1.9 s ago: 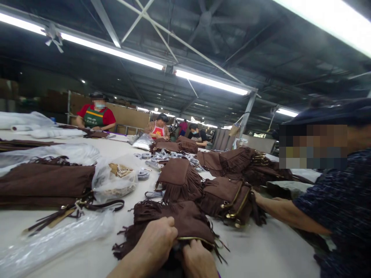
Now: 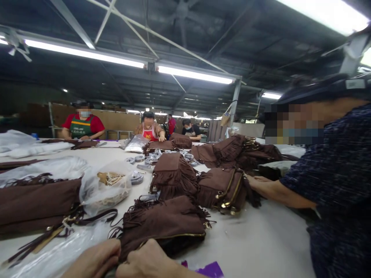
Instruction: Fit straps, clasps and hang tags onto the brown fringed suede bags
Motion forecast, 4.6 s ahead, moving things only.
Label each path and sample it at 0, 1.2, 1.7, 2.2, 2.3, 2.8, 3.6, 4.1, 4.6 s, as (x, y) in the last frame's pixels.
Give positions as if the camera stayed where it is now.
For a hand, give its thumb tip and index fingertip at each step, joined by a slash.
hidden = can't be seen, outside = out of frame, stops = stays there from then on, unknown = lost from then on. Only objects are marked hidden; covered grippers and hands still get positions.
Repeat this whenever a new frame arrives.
kraft hang tag with white string: hidden hidden hidden hidden hidden hidden (143, 172) (206, 212) (228, 252)
left hand: (118, 255)/(112, 269) (148, 262)/(168, 229) (146, 232)/(155, 227) (113, 213)/(117, 194) (115, 214)/(118, 195) (120, 212)/(119, 195) (131, 199)/(132, 177) (178, 202)/(180, 208) (224, 211)/(230, 212)
right hand: outside (219, 259)/(214, 253) unknown

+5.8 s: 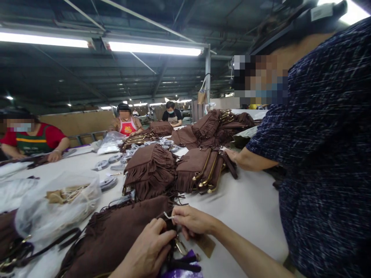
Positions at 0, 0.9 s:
brown fringed suede bag: (119, 239) (103, 245)
kraft hang tag with white string: (205, 244) (194, 244)
left hand: (170, 244)/(177, 242) (151, 225)/(154, 233)
right hand: (175, 220)/(174, 223) (164, 233)/(165, 236)

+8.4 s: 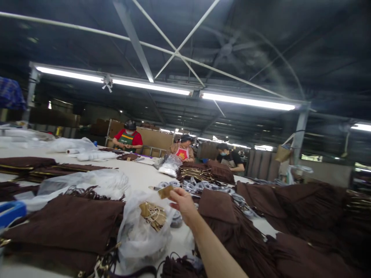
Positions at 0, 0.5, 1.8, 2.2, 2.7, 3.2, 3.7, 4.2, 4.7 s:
brown fringed suede bag: (185, 271) (185, 271) (185, 271) (185, 271) (185, 271) outside outside outside outside
kraft hang tag with white string: (165, 192) (270, 263) hidden hidden hidden hidden hidden hidden hidden
right hand: (168, 192)/(169, 195) (287, 266)/(278, 264) unknown

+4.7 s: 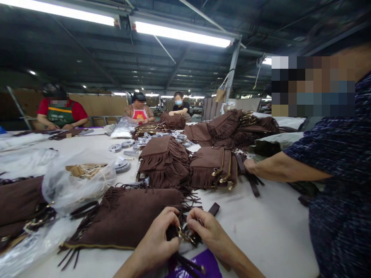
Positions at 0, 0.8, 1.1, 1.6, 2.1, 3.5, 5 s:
brown fringed suede bag: (132, 219) (131, 219) (131, 219) (130, 219) (129, 220) (125, 220) (120, 221)
kraft hang tag with white string: hidden hidden hidden hidden hidden (217, 249) (185, 234)
left hand: (174, 241)/(179, 234) (176, 239)/(179, 234) (172, 243)/(181, 228) (174, 237)/(176, 225) (171, 241)/(180, 232) (167, 223)/(163, 219) (173, 218)/(170, 219)
right hand: (189, 221)/(190, 226) (186, 222)/(188, 228) (182, 219)/(186, 224) (185, 221)/(187, 226) (185, 220)/(188, 226) (181, 219)/(178, 226) (172, 206)/(175, 216)

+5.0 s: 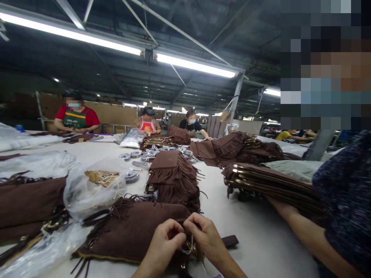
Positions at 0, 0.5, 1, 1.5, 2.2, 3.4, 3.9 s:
kraft hang tag with white string: (199, 253) (202, 257) (202, 264) (201, 265) (202, 266) (197, 259) (182, 233)
left hand: (187, 234)/(183, 236) (185, 246)/(190, 247) (180, 223)/(179, 232) (181, 243)/(185, 233) (184, 236)/(183, 244) (197, 248)/(196, 238) (189, 235)/(185, 232)
right hand: (186, 222)/(188, 232) (190, 225)/(191, 233) (188, 231)/(186, 242) (187, 233)/(189, 241) (188, 229)/(189, 240) (194, 236)/(190, 235) (204, 223)/(195, 223)

